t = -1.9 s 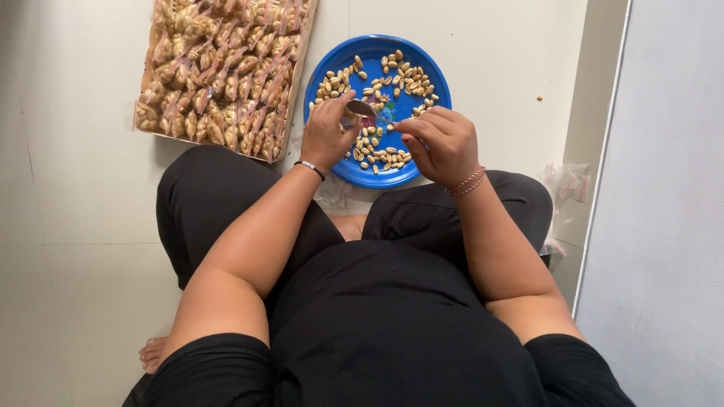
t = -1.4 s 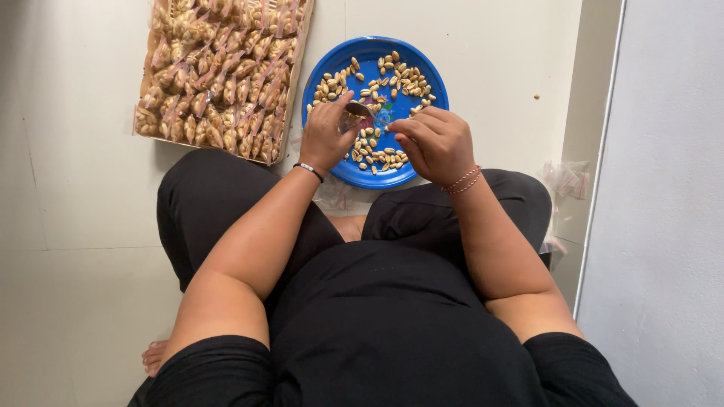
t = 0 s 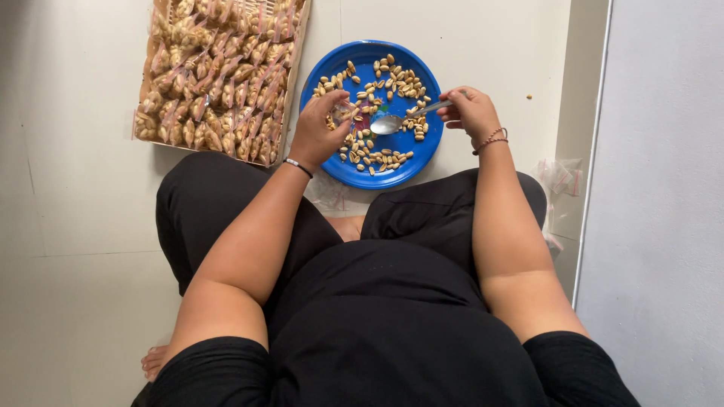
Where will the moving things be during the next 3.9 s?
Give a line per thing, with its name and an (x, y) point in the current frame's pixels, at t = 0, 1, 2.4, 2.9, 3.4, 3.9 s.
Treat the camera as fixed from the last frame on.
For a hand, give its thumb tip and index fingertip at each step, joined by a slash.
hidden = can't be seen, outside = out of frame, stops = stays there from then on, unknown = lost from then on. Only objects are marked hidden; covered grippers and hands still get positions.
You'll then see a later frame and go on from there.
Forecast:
metal spoon: (409, 115) (376, 133) stops
small clear bag of peanuts: (344, 113) (350, 116) (362, 120) stops
left hand: (348, 123)/(348, 94) (354, 128)/(356, 91) (371, 129)/(369, 114) (365, 119)/(361, 103) (362, 118)/(358, 99) (357, 110)/(357, 107)
right hand: (452, 95)/(443, 97) (413, 103)/(417, 78) (374, 123)/(376, 123) (368, 124)/(376, 121) (368, 122)/(369, 121) (371, 115)/(370, 123)

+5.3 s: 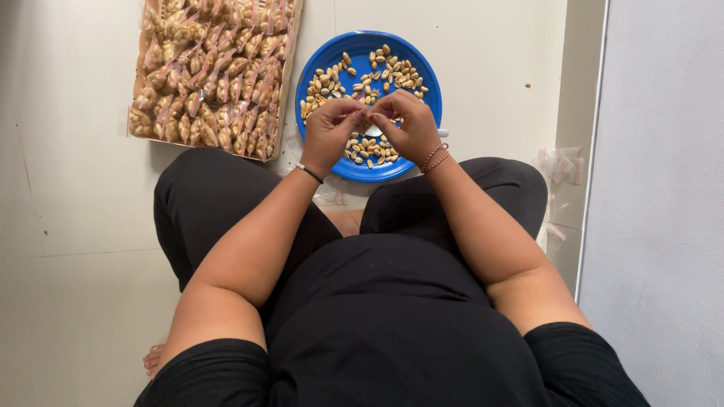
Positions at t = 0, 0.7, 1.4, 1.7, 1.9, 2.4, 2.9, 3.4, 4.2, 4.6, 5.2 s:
small clear bag of peanuts: (362, 116) (364, 105) (369, 109) (370, 108) (371, 106) (314, 55) outside (274, 13) stops
left hand: (364, 112)/(366, 106) (371, 118)/(360, 99) (369, 120)/(362, 100) (367, 116)/(361, 107) (367, 116)/(363, 104) (317, 62)/(309, 55) outside (328, 173)/(327, 168) (326, 168)/(325, 174) (323, 157)/(324, 160) (362, 121)/(362, 114)
right hand: (373, 112)/(374, 115) (368, 120)/(377, 110) (376, 110)/(377, 101) (371, 115)/(372, 107) (372, 112)/(373, 107) (392, 95)/(388, 82) (385, 109)/(381, 102) (381, 123)/(375, 117) (383, 127)/(377, 122) (383, 123)/(376, 118) (380, 114)/(374, 112)

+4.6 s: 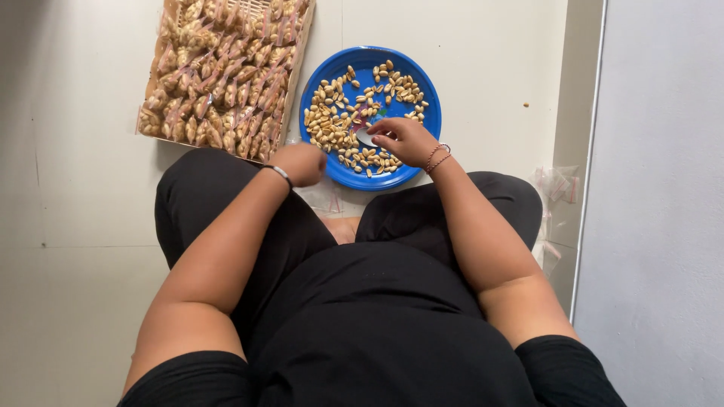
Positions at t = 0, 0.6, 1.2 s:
small empty clear zip bag: hidden (354, 143) (372, 106)
left hand: (315, 169)/(317, 172) (353, 134)/(354, 127) (361, 124)/(359, 127)
right hand: (376, 137)/(368, 131) (371, 128)/(366, 126) (365, 126)/(365, 127)

